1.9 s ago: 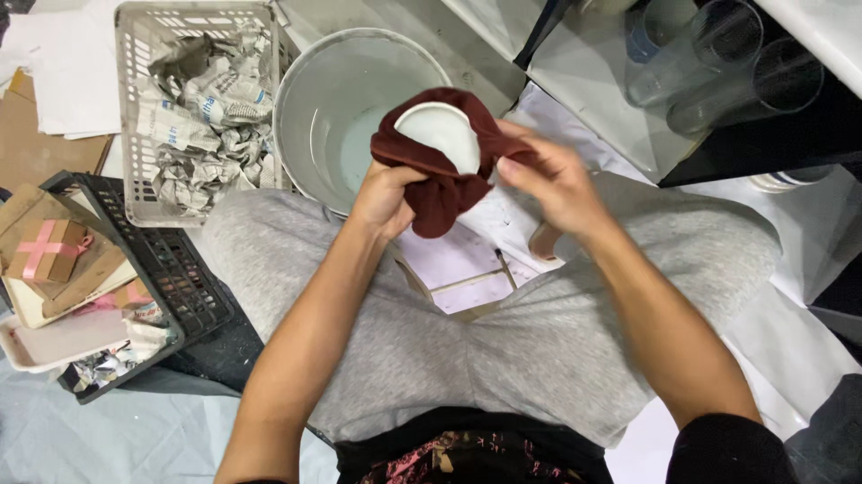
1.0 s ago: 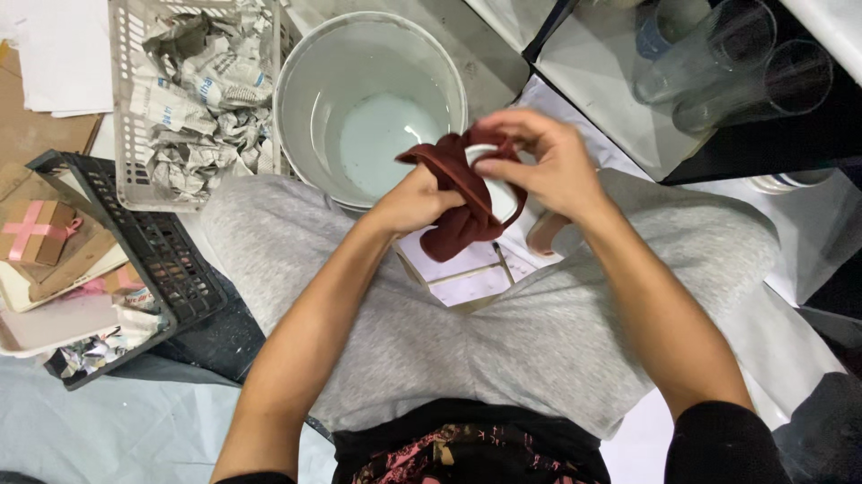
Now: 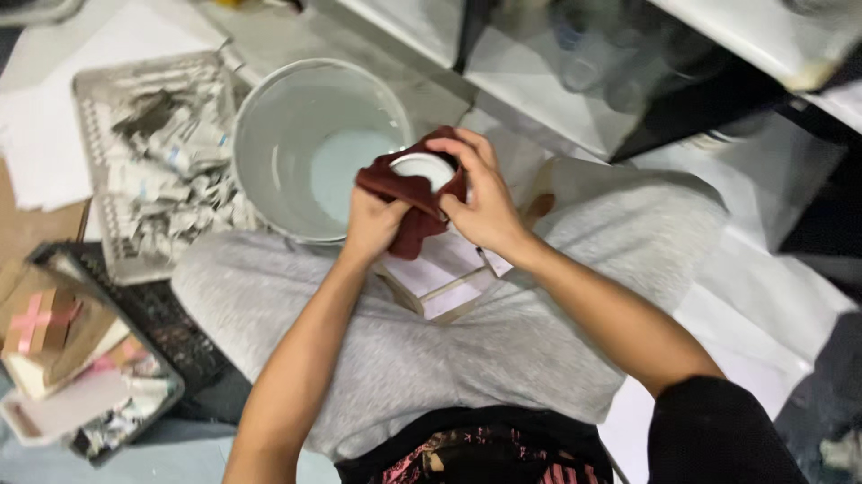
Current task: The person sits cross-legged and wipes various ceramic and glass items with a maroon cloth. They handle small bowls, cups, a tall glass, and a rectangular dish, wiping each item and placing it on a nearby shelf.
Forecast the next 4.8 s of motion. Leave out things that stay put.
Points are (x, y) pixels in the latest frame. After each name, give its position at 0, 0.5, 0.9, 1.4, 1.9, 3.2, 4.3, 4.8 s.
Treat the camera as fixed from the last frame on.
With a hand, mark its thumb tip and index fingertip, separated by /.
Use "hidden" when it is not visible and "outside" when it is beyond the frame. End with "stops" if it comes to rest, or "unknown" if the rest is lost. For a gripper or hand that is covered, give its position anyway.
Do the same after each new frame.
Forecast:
maroon cloth: (408, 202) (452, 237) (478, 221) (572, 243) (536, 205) (278, 122) (268, 110) (118, 173)
small white ceramic dish: (423, 172) (473, 212) (587, 243) (736, 129) (711, 111) hidden hidden hidden
small dark-rimmed white dish: hidden hidden hidden hidden hidden hidden outside (316, 93)
left hand: (421, 190)/(415, 167) (459, 216)/(458, 195) (502, 222)/(513, 205) (592, 277)/(600, 264) (540, 227)/(541, 201) (328, 136)/(300, 112) (315, 99)/(290, 86) (165, 147)/(169, 160)
right hand: (445, 192)/(438, 144) (501, 231)/(509, 239) (632, 248)/(622, 245) (752, 155)/(734, 161) (733, 126)/(733, 126) (412, 9)/(402, 24) outside (354, 96)/(368, 94)

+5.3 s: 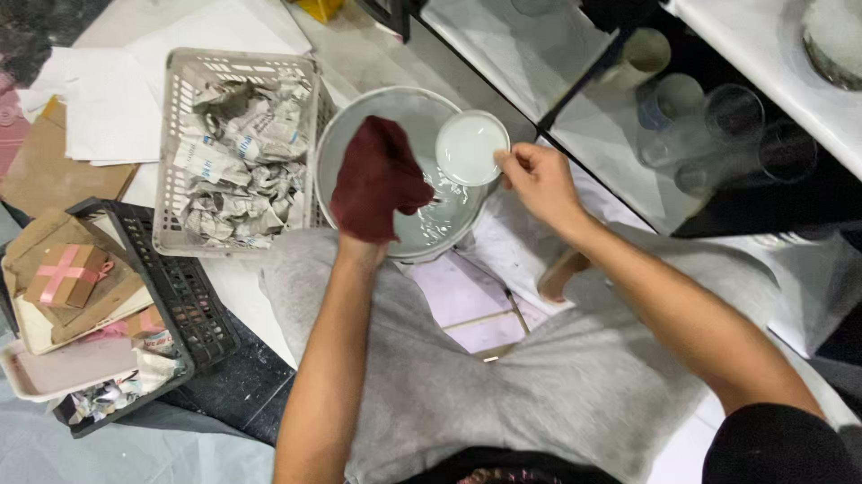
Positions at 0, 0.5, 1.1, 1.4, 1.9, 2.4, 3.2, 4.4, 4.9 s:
maroon cloth: (377, 179) (445, 200) (450, 187) (455, 190) (455, 195) (458, 192) (481, 203) (480, 213) (494, 229)
small dark-rimmed white dish: (473, 148) (472, 179) (470, 172) (480, 170) (477, 180) (493, 170) (516, 191) (511, 199) (526, 215)
left hand: (425, 178)/(406, 157) (439, 161)/(458, 153) (442, 168)/(438, 157) (463, 173)/(462, 162) (463, 184)/(457, 173) (474, 188)/(464, 166) (499, 204)/(504, 179) (507, 214)/(507, 170) (504, 236)/(513, 209)
right hand: (499, 157)/(507, 178) (515, 216)/(516, 184) (513, 211)/(533, 210) (523, 202)/(531, 194) (533, 188)/(532, 163) (538, 182)/(541, 166) (529, 179)/(521, 182) (526, 185)/(521, 197) (518, 195)/(545, 213)

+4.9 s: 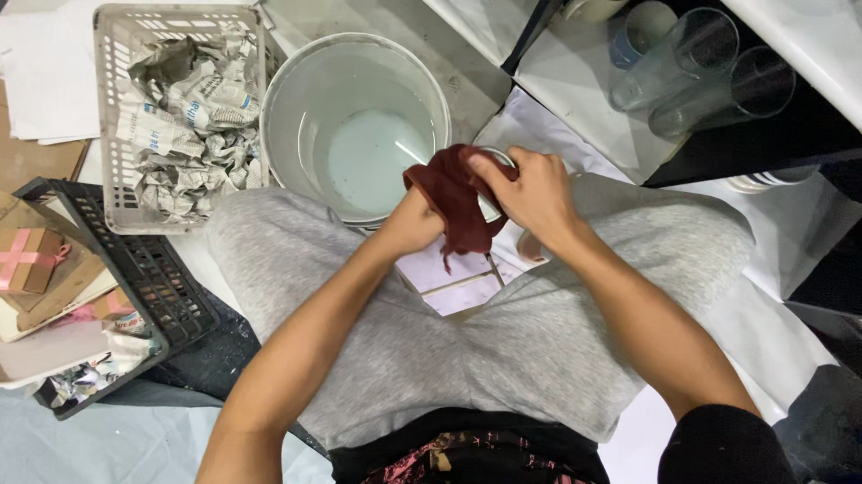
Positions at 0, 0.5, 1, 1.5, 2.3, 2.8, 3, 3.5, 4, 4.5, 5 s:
maroon cloth: (455, 199) (442, 187) (447, 201) (441, 190) (430, 173) (451, 216) (465, 212) (480, 213) (476, 210) (519, 222) (521, 227)
small dark-rimmed white dish: (488, 181) (466, 170) (486, 177) (470, 170) (488, 168) (541, 210) (623, 226) outside (857, 195) outside outside
left hand: (467, 206)/(475, 175) (449, 171)/(451, 162) (472, 196)/(481, 155) (439, 171)/(445, 163) (440, 185)/(445, 160) (453, 207)/(462, 200) (480, 195)/(483, 192) (485, 246)/(485, 233) (472, 232)/(473, 222) (530, 260)/(527, 257) (536, 272)/(533, 256)
right hand: (475, 160)/(509, 178) (473, 184)/(473, 185) (471, 168)/(500, 167) (470, 193)/(474, 175) (485, 196)/(485, 137) (519, 199)/(521, 191) (555, 206)/(553, 200) (784, 253)/(766, 248) (777, 191)/(764, 189) (776, 186)/(765, 206) (802, 115)/(747, 105)

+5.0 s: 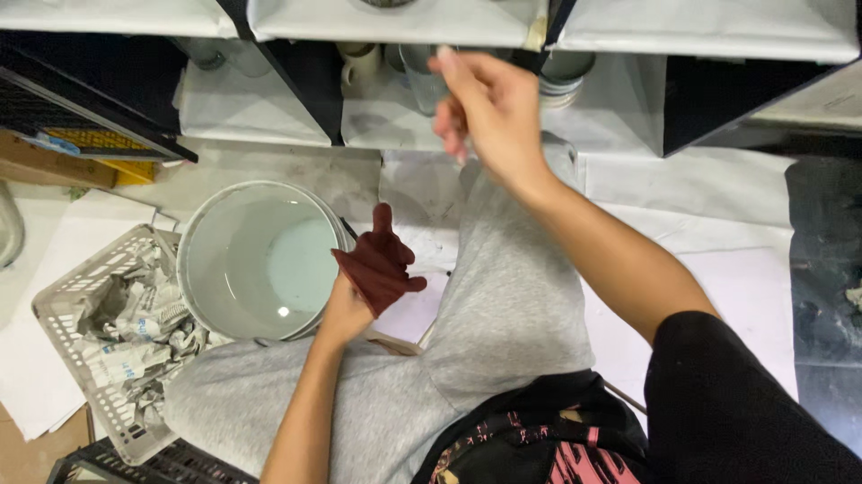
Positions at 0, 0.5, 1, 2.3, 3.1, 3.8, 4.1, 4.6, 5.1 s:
maroon cloth: (379, 265) (379, 268) (392, 270) (393, 256) (261, 274) (243, 282) (221, 272) (245, 289) (242, 321)
tall clear glass: (246, 58) (246, 58) (246, 58) (246, 58) (246, 58) (246, 58) (258, 65) (199, 150) (210, 322)
left hand: (417, 287)/(407, 277) (416, 289)/(408, 284) (422, 291)/(420, 284) (414, 283)/(404, 252) (291, 272)/(266, 232) (226, 298)/(232, 275) (227, 284)/(222, 267) (209, 293)/(242, 265) (229, 319)/(230, 289)
right hand: (451, 65)/(436, 77) outside/(423, 15) (425, 1)/(425, 30) (632, 30)/(618, 38) (481, 160)/(522, 178) (242, 86)/(246, 69) (256, 97)/(252, 69) (211, 171)/(197, 112) (288, 334)/(272, 287)

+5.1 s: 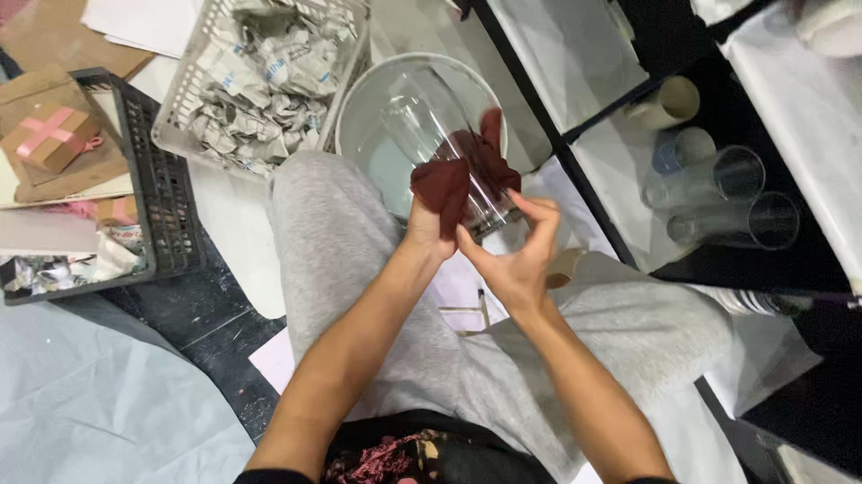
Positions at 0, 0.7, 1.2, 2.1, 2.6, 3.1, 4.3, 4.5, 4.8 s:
maroon cloth: (458, 177) (441, 164) (486, 229) (483, 230) (499, 231) (478, 203) (500, 261) (486, 230) (507, 232)
tall clear glass: (447, 151) (491, 235) (546, 249) (536, 250) (561, 246) (571, 239) (569, 281) (591, 249) (593, 250)
left hand: (460, 168)/(479, 147) (446, 185)/(478, 150) (489, 259)/(512, 231) (493, 222)/(498, 209) (508, 228)/(515, 201) (469, 182)/(479, 173) (517, 264)/(527, 273) (496, 214)/(514, 211) (515, 280)/(537, 224)
right hand: (462, 224)/(519, 192) (542, 287)/(499, 287) (590, 287)/(589, 250) (556, 297)/(585, 249) (592, 274)/(620, 236) (607, 262)/(621, 242) (603, 264)/(615, 241) (669, 251)/(656, 236) (652, 257)/(646, 238)

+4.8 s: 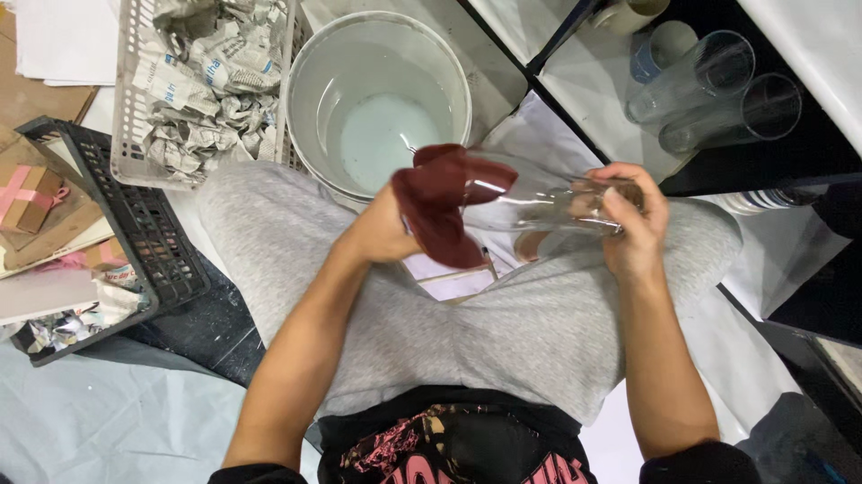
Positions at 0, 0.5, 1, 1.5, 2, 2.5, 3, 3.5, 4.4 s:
maroon cloth: (447, 199) (473, 251) (489, 255) (491, 268) (496, 279) (499, 301) (494, 282) (486, 293) (474, 296)
tall clear glass: (545, 199) (529, 238) (545, 233) (530, 247) (534, 259) (530, 272) (523, 262) (516, 276) (511, 276)
left hand: (464, 248)/(478, 184) (451, 287)/(505, 244) (482, 302)/(504, 278) (468, 326)/(467, 285) (484, 341)/(499, 316) (499, 362)/(501, 355) (481, 350)/(488, 334) (475, 355)/(475, 348) (462, 346)/(529, 281)
right hand: (611, 193)/(604, 173) (585, 226)/(588, 197) (599, 214)/(595, 185) (598, 222)/(584, 196) (608, 228)/(584, 204) (604, 241)/(568, 216) (600, 225)/(563, 196) (615, 247)/(552, 217) (569, 288)/(554, 233)

